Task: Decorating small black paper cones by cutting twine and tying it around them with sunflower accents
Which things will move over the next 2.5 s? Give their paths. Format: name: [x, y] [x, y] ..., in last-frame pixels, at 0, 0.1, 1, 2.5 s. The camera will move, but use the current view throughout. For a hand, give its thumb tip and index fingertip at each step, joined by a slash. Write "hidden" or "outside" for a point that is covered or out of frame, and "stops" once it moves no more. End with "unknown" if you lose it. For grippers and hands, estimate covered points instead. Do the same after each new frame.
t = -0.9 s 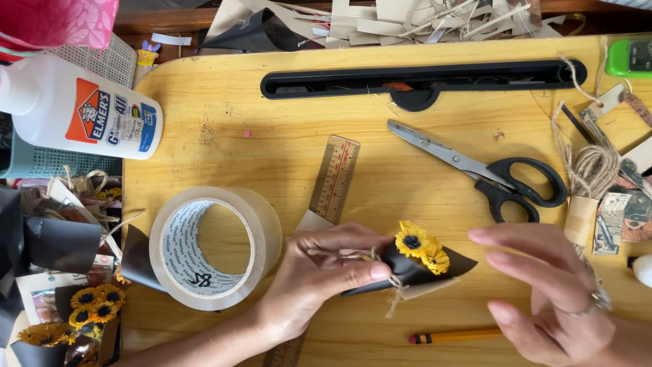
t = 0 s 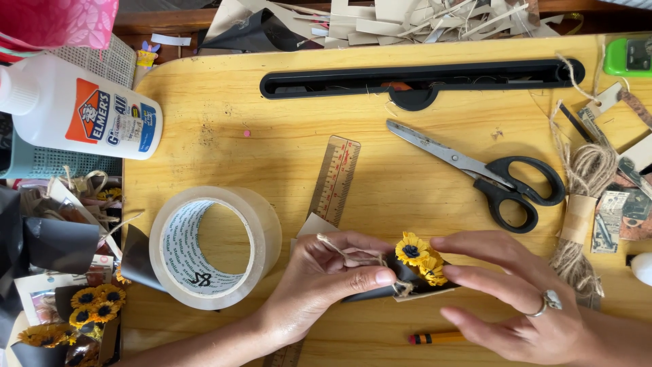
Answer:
black paper cone bouquet with sunflowers and twine: [413, 269] [417, 273] [421, 282] [423, 284]
left hand: [389, 280]/[397, 251] [393, 287]/[396, 259] [400, 308]/[391, 274] [397, 314]/[389, 275]
right hand: [445, 312]/[452, 269] [427, 319]/[458, 267] [458, 304]/[467, 301] [466, 359]/[459, 341]

